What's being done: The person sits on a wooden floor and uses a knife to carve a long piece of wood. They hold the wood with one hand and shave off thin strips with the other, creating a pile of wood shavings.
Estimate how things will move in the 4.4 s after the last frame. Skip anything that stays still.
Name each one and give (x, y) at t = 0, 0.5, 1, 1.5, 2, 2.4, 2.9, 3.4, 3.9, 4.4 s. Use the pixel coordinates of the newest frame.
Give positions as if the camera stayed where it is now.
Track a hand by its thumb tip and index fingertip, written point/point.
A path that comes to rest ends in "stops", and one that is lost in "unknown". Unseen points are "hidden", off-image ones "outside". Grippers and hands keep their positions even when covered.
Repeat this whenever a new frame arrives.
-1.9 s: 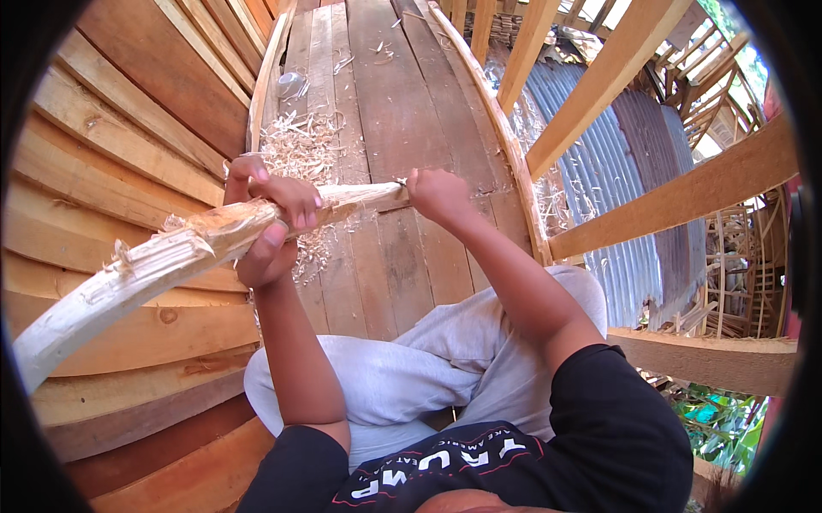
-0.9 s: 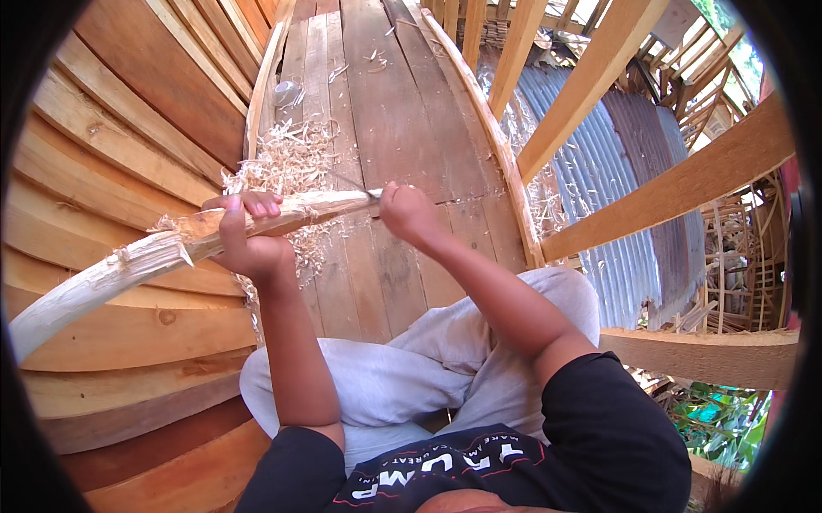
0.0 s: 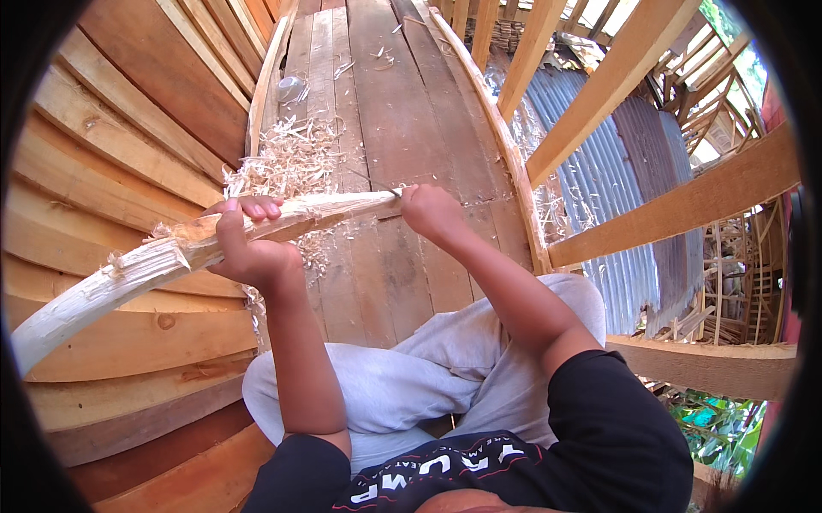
long pale wooden stick: (209, 239) (209, 237) (215, 237) (208, 240) (204, 240) (180, 257) (195, 244) (180, 252) (171, 258) (171, 261)
carving knife: (397, 194) (391, 192) (425, 194) (373, 197) (425, 201) (433, 182) (412, 180) (393, 171) stops
left hand: (232, 203)/(228, 206) (233, 205)/(230, 207) (241, 201)/(238, 204) (225, 200)/(227, 210) (217, 199)/(217, 211) (193, 232)/(200, 229) (213, 222)/(222, 219) (196, 231)/(201, 228) (183, 236)/(192, 235) (185, 234)/(192, 232)
right hand: (413, 188)/(416, 206) (408, 188)/(413, 205) (435, 191)/(441, 204) (393, 192)/(400, 208) (435, 198)/(440, 209) (443, 174)/(453, 190) (421, 184)/(426, 193) (396, 173)/(414, 204) (398, 175)/(424, 197) (408, 175)/(410, 197)

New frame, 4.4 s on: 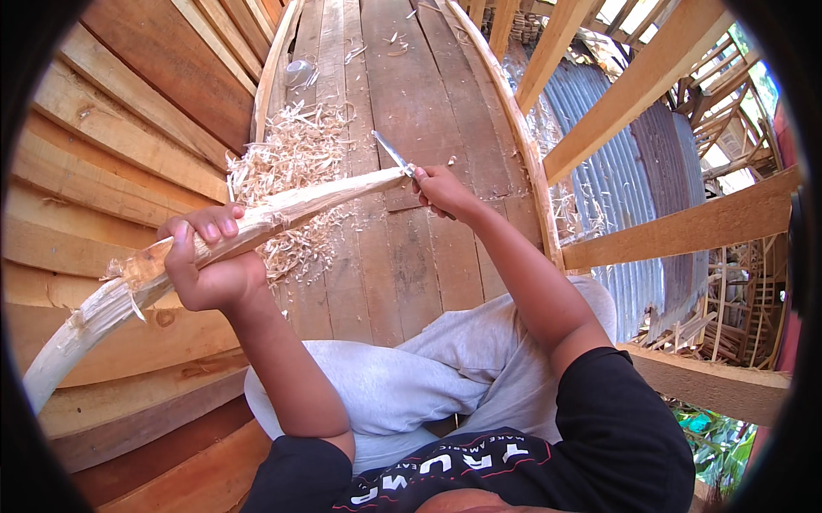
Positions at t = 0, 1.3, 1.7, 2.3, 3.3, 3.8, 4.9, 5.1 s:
long pale wooden stick: (164, 263) (170, 268) (194, 273) (199, 270) (148, 285) (122, 309) (94, 339) (93, 347)
carving knife: (407, 168) (429, 156) (439, 153) (438, 147) (478, 149) (401, 151) (404, 221) (453, 180)
left hand: (179, 234)/(187, 232) (186, 236)/(193, 236) (217, 239)/(218, 237) (221, 236)/(227, 234) (162, 250)/(169, 251) (130, 283)/(141, 282) (101, 314)/(117, 309) (101, 323)/(116, 315)
right hand: (418, 168)/(419, 191) (427, 148)/(441, 172) (436, 143)/(447, 167) (439, 145)/(447, 175) (483, 138)/(476, 157) (410, 162)/(406, 156) (418, 234)/(411, 215) (446, 213)/(446, 203)

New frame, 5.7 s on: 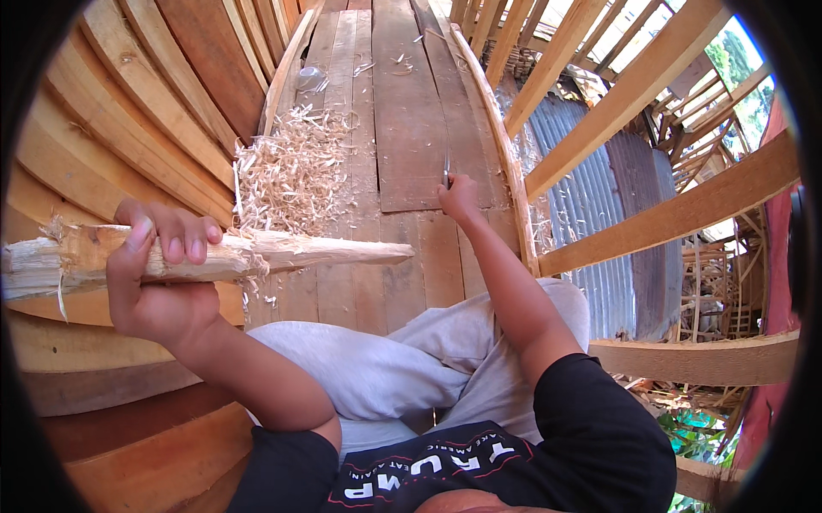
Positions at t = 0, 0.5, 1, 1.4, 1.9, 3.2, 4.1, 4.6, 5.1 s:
long pale wooden stick: (110, 254) (117, 243) (112, 249) (102, 259) (131, 233) (254, 181) (260, 186) (254, 195) (235, 184)
carving knife: (447, 180) (427, 186) (449, 201) (391, 223) (424, 203) (399, 185) (411, 185) (382, 187) (432, 173)
left hand: (131, 233)/(143, 229) (139, 223)/(152, 220) (133, 227)/(146, 226) (119, 235)/(135, 235) (154, 207)/(167, 207) (286, 175)/(278, 180) (298, 195)/(287, 191) (296, 200)/(286, 196) (267, 178)/(261, 185)
right hand: (439, 188)/(443, 182) (423, 201)/(424, 192) (439, 224)/(439, 222) (406, 238)/(404, 239) (425, 216)/(428, 211) (412, 183)/(413, 201) (411, 183)/(412, 198) (410, 188)/(410, 204) (432, 177)/(438, 192)

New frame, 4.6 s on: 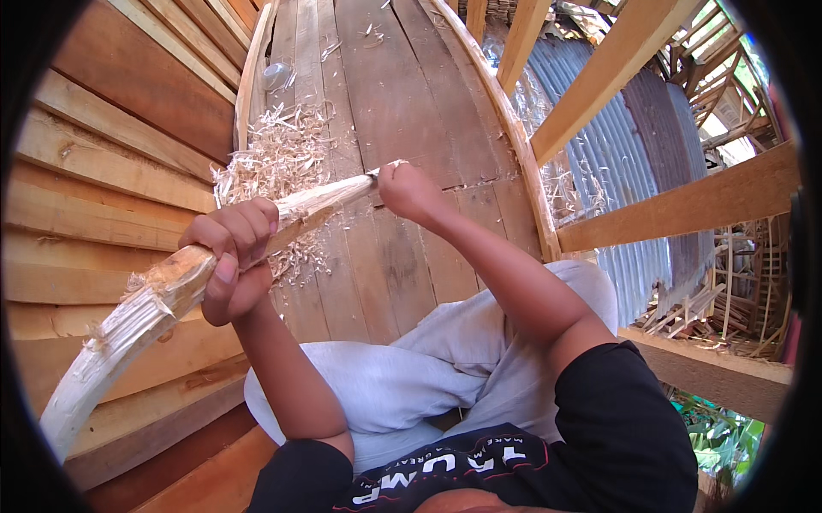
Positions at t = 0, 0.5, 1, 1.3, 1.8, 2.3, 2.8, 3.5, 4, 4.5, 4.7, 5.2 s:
long pale wooden stick: (190, 272) (169, 267) (163, 266) (173, 268) (167, 261) (171, 271) (171, 267) (171, 288) (174, 285) (174, 283) (173, 294) (176, 294)
carving knife: (374, 178) (427, 152) (351, 190) (344, 191) (378, 182) (363, 184) (379, 183) (342, 197) (375, 184) (380, 178) (372, 188) (354, 194)
left hand: (233, 264)/(227, 257) (195, 251)/(199, 253) (184, 249)/(190, 251) (202, 255)/(199, 250) (195, 247)/(194, 245) (207, 255)/(200, 247) (209, 264)/(202, 253) (214, 288)/(209, 277) (217, 287)/(210, 276) (217, 292)/(212, 277) (220, 297)/(215, 280) (221, 300)/(214, 286)
right hand: (404, 175)/(410, 190) (427, 158)/(438, 172) (376, 176)/(388, 203) (372, 181)/(379, 204) (387, 179)/(393, 198) (391, 180)/(393, 193) (381, 180)/(393, 196) (381, 181)/(387, 200) (384, 181)/(392, 195) (387, 178)/(392, 196) (398, 177)/(403, 193) (385, 178)/(395, 199)

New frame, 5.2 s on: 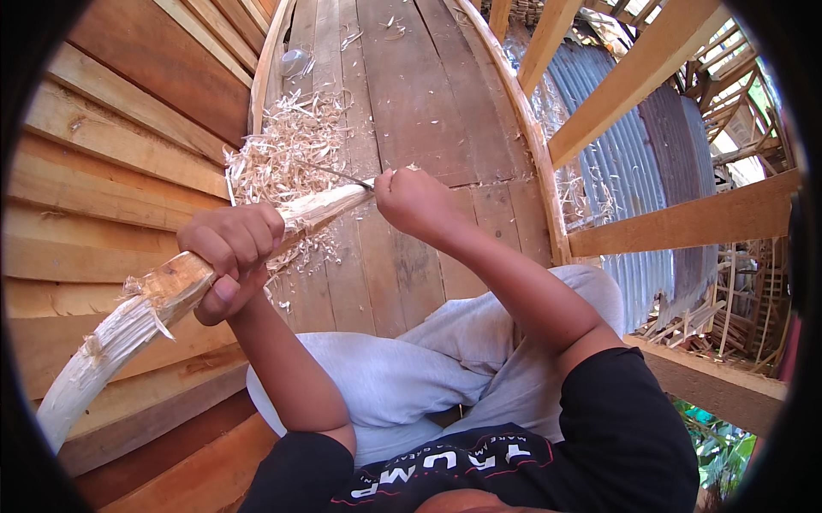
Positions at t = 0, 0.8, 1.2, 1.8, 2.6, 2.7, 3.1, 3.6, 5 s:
long pale wooden stick: (184, 280) (182, 283) (180, 277) (186, 286) (185, 245) (185, 240) (179, 238) stops
carving knife: (366, 186) (367, 185) (395, 174) (382, 180) (391, 175) (374, 175) (408, 178) (398, 177) (391, 173)
left hand: (232, 287)/(224, 273) (229, 287)/(224, 275) (230, 287)/(227, 275) (238, 295)/(235, 283) (216, 225)/(213, 198) (212, 220)/(204, 191) (205, 202)/(200, 206) (200, 198)/(201, 205) (198, 195)/(205, 210)

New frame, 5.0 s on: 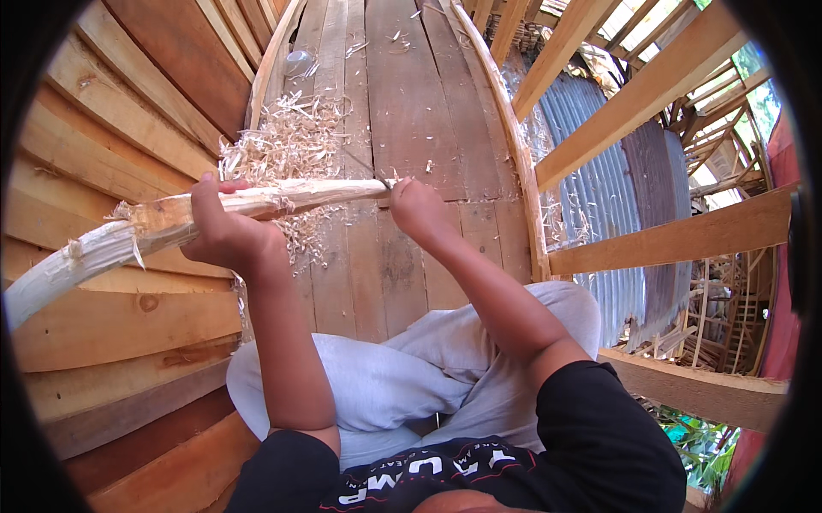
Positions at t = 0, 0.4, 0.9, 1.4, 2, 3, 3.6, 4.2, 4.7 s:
long pale wooden stick: (177, 218) (178, 219) (171, 224) (186, 180) (192, 219) (199, 242) (199, 237) (196, 253) (166, 234)
carving knife: (385, 182) (391, 184) (373, 186) (392, 177) (381, 186) (398, 183) (397, 182) (371, 190) (401, 162)
left hand: (204, 177)/(207, 193) (204, 179)/(211, 193) (201, 182)/(212, 197) (206, 148)/(212, 141) (232, 208)/(226, 212) (258, 250)/(240, 243) (261, 247)/(244, 239) (260, 252)/(241, 244) (215, 203)/(204, 210)
right hand: (396, 178)/(400, 204) (406, 180)/(407, 203) (409, 182)/(412, 203) (400, 173)/(403, 202) (395, 184)/(396, 196) (403, 181)/(405, 196) (405, 179)/(406, 195) (403, 189)/(402, 198) (411, 182)/(412, 189)

